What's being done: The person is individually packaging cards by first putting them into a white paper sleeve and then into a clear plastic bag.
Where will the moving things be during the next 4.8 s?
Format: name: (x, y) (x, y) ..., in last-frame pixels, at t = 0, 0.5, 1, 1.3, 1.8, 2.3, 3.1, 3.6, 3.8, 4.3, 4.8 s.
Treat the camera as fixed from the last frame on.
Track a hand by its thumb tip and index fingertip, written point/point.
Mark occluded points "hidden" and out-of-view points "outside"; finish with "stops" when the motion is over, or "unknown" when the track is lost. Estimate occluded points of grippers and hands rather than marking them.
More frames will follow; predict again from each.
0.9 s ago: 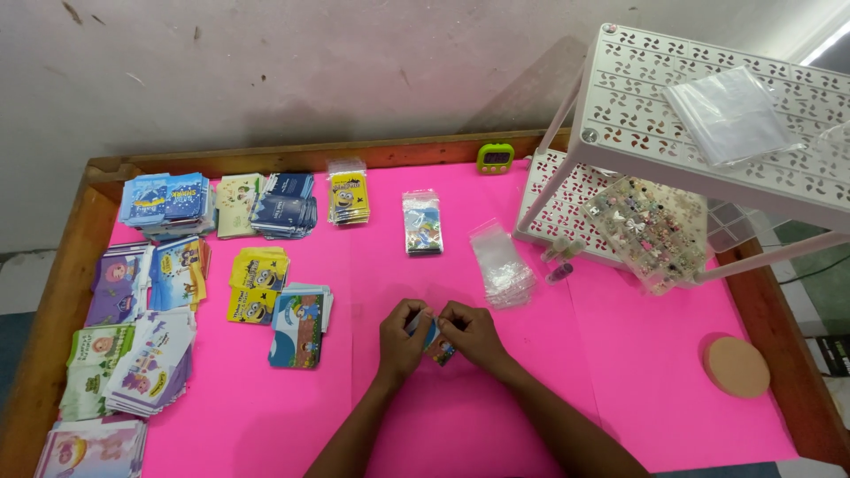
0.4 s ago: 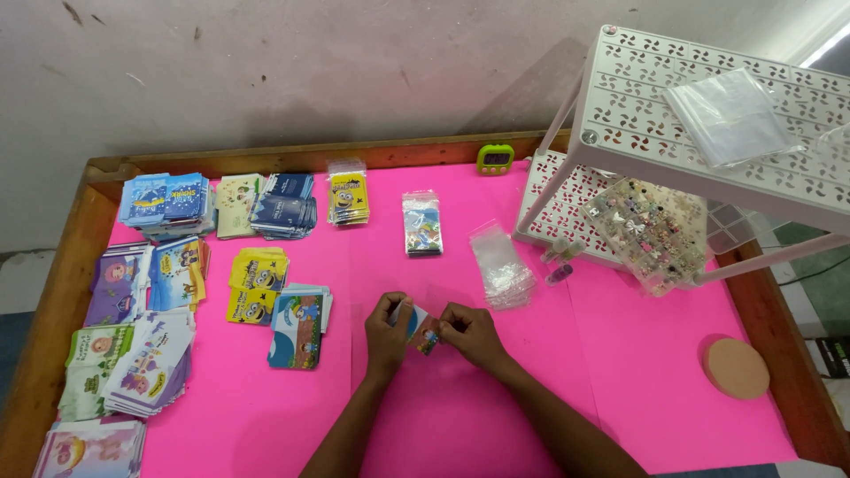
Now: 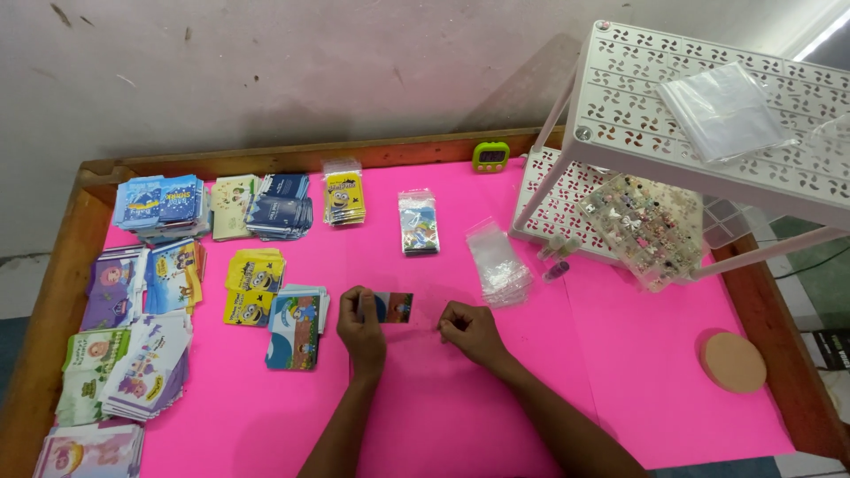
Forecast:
blue cartoon picture card: (388, 308) (445, 315) (438, 339) (437, 336) (437, 339) (395, 306) (446, 297) (431, 294) (447, 311) (449, 304) (449, 304)
small clear plastic bag: hidden hidden hidden hidden hidden hidden hidden hidden hidden (492, 258) (418, 294)
left hand: (368, 294)/(373, 295) (455, 341)/(444, 310) (430, 305)/(428, 309) (432, 305)/(427, 310) (432, 306)/(431, 314) (376, 286)/(381, 288) (435, 307)/(432, 307) (419, 301)/(406, 282) (435, 318)/(430, 297) (429, 312)/(427, 310) (423, 307)/(428, 301)
right hand: (442, 324)/(442, 332) (456, 294)/(443, 300) (438, 312)/(432, 324) (437, 310)/(431, 321) (439, 314)/(434, 323) (444, 318)/(439, 324) (436, 316)/(452, 280) (477, 291)/(481, 271) (502, 270)/(498, 259) (498, 265)/(500, 262) (444, 310)/(436, 304)

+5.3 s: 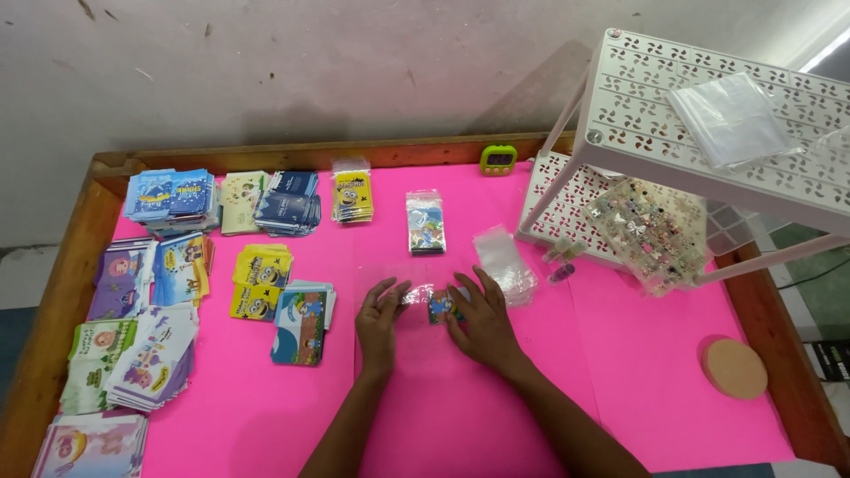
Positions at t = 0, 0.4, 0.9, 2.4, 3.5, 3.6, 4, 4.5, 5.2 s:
blue cartoon picture card: (450, 307) (446, 316) (448, 302) (442, 313) (437, 293) stops
small clear plastic bag: (396, 288) (389, 286) (390, 285) (405, 289) (439, 295) (437, 297) (449, 298) stops
left hand: (393, 292)/(393, 279) (397, 292)/(388, 280) (402, 292)/(386, 283) (420, 301)/(402, 287) (421, 296)/(418, 292) (418, 297)/(417, 296) (428, 301)/(423, 301) stops

